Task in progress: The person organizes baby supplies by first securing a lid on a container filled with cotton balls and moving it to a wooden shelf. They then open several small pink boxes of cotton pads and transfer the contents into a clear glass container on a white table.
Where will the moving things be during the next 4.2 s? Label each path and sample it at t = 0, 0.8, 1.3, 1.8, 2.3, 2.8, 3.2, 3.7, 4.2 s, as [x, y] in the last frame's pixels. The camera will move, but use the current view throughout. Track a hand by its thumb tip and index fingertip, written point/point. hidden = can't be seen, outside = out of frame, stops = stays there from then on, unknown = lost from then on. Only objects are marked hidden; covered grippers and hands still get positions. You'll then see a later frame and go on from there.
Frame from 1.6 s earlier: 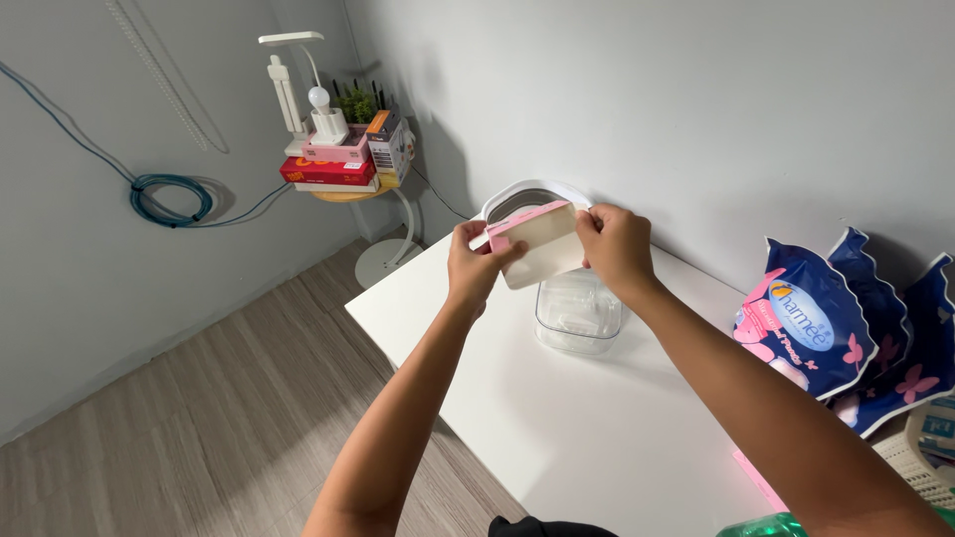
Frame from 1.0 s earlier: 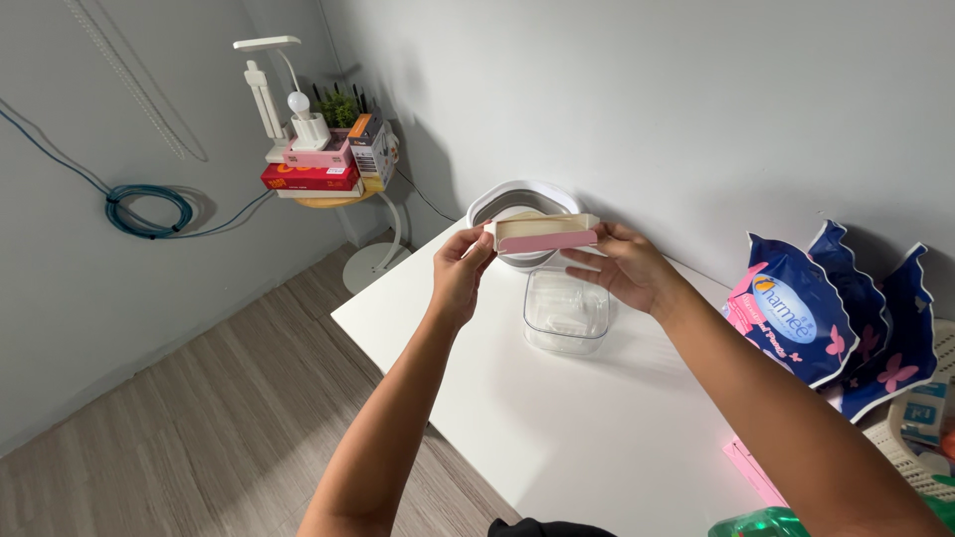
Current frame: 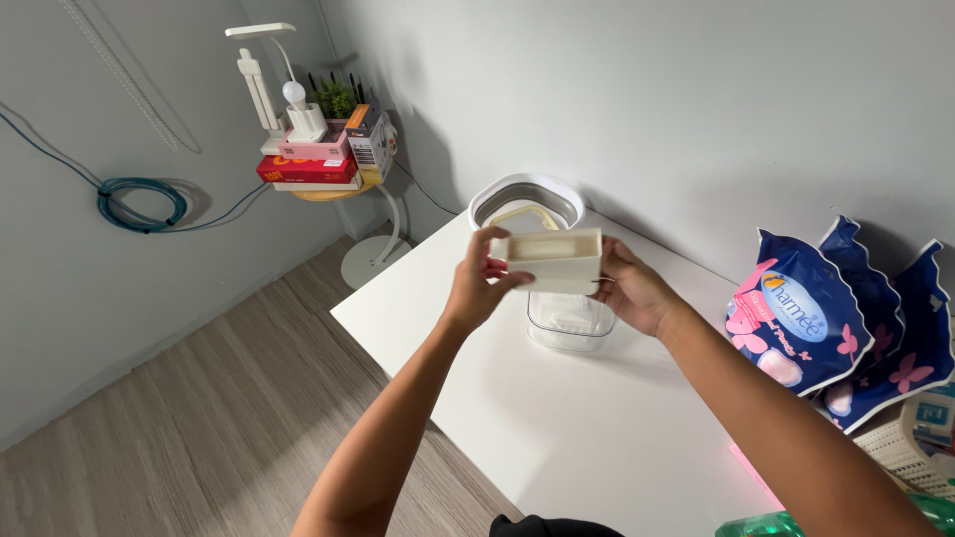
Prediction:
small pink cotton pad box: [552, 261] [526, 263] [527, 268] [534, 291] [469, 300] [485, 295] stops
stack of white cotton pads: [552, 248] [520, 246] [523, 249] [537, 259] [562, 308] [559, 324] [556, 320] [553, 317] [548, 305]
left hand: [531, 280]/[507, 237] [516, 265]/[497, 229] [521, 272]/[499, 237] [518, 293]/[498, 260] [455, 306]/[430, 283] [471, 298]/[447, 277] stops
right hand: [597, 243]/[580, 239] [549, 254]/[537, 250] [548, 263]/[545, 255] [560, 255]/[560, 249] [577, 295]/[576, 293] [567, 316]/[570, 313] [568, 335]/[570, 317] [577, 355]/[561, 296] [566, 340]/[560, 292]

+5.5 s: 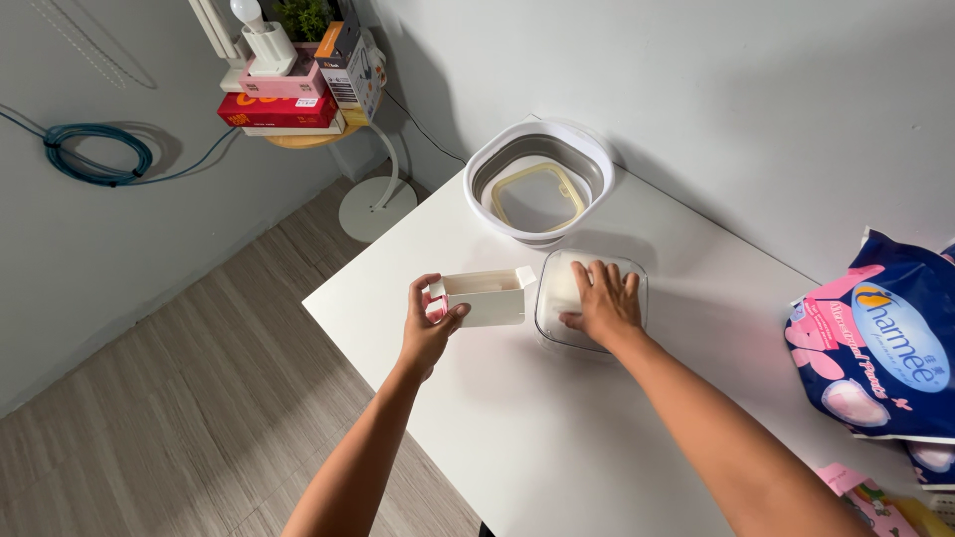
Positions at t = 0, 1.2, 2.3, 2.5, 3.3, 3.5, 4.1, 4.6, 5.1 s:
small pink cotton pad box: [483, 298] [511, 293] [526, 311] [520, 300] [486, 295] stops
stack of white cotton pads: [569, 286] [592, 281] stops
stack of white cotton pads: [482, 286] [482, 286] [522, 307] [531, 295] [576, 318] stops
left hand: [466, 306]/[439, 277] [495, 302]/[472, 261] [513, 316]/[494, 274] [502, 305]/[478, 265] [473, 307]/[441, 273] stops
right hand: [561, 323]/[577, 262] [592, 245]/[588, 233] [548, 298]/[550, 287] [564, 271]/[563, 263] [605, 307]/[608, 304] [606, 318]/[610, 311] [621, 316]/[596, 313] [635, 351]/[578, 314] [608, 326]/[603, 288]

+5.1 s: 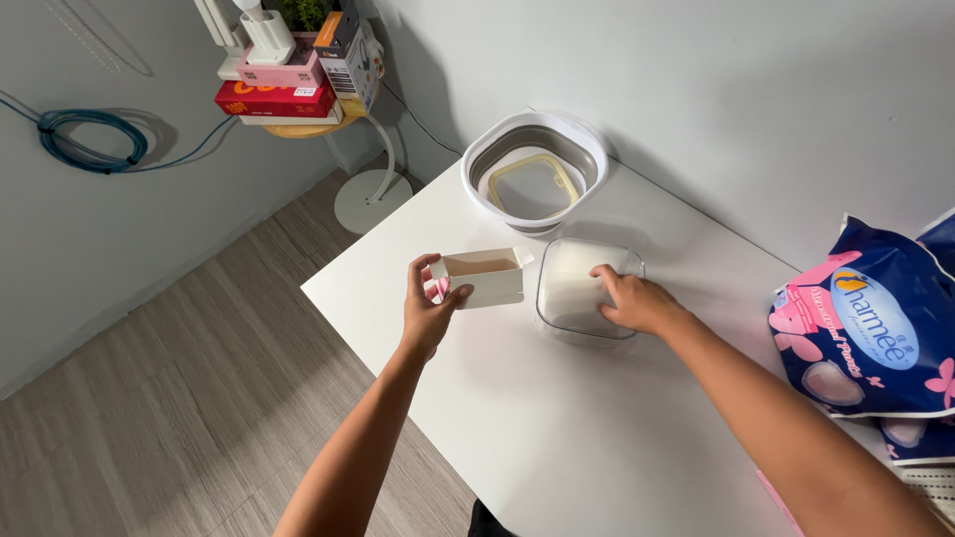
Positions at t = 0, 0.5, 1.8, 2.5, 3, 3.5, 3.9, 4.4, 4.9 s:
right hand: [601, 310]/[597, 274] [593, 304]/[599, 290] [595, 303]/[598, 305] [703, 258]/[705, 225] [561, 276]/[556, 276] [562, 288]/[560, 279] [552, 286]/[561, 269] [579, 246]/[582, 242] [559, 279]/[561, 264]

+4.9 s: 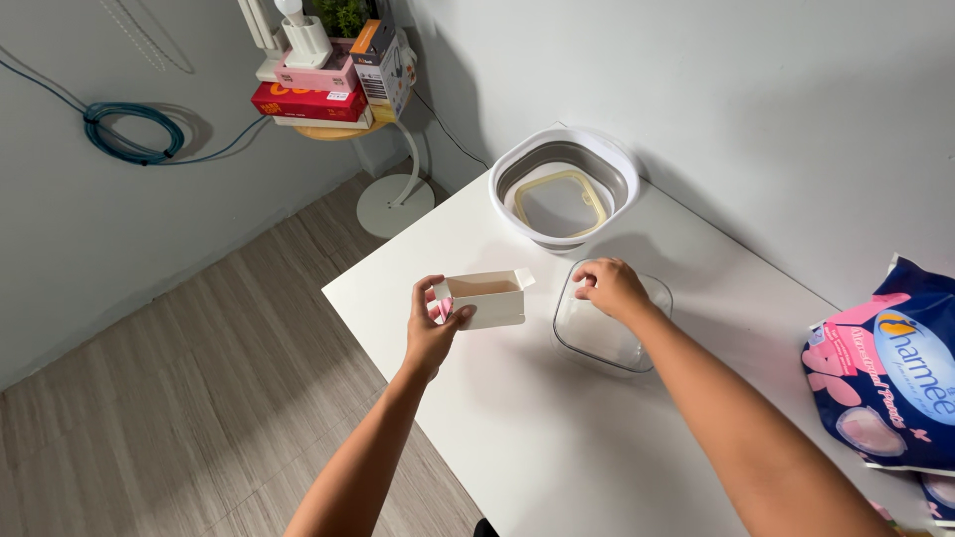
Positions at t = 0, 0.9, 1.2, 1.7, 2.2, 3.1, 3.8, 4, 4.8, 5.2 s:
small pink cotton pad box: [485, 300] [487, 300] [489, 301] [504, 296] [620, 329] [814, 523] outside outside outside outside
left hand: [471, 309]/[444, 279] [474, 310]/[448, 280] [475, 310]/[449, 280] [482, 299]/[454, 266] [546, 282]/[526, 238] [644, 261]/[645, 272] [776, 342]/[773, 339] [857, 385]/[835, 367] [857, 476]/[822, 465] [806, 485]/[781, 467]
right hand: [575, 296]/[578, 281] [573, 296]/[578, 300] [579, 276]/[584, 279] [681, 276]/[695, 255] [637, 280]/[636, 249] [747, 350]/[741, 325] [897, 442]/[899, 429] [936, 459]/[932, 437] outside outside/[879, 523]

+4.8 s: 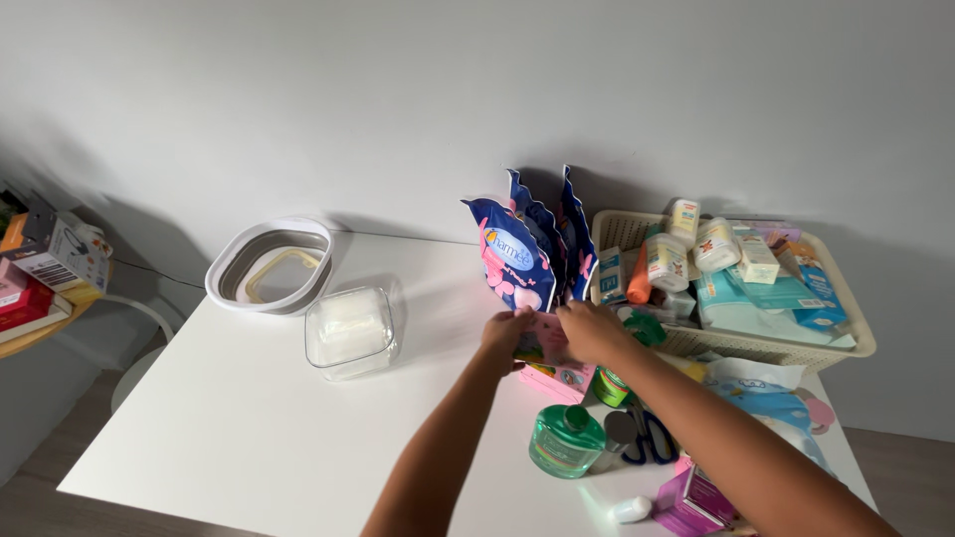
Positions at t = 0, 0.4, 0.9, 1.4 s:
small pink cotton pad box: [546, 340] [532, 345] [498, 340] [498, 340]
left hand: [530, 306]/[523, 315] [523, 332]/[513, 334] [309, 363]/[308, 366] [315, 346]/[309, 342]
right hand: [566, 348]/[564, 313] [563, 384]/[556, 323] [430, 312]/[430, 301] [392, 314]/[396, 305]

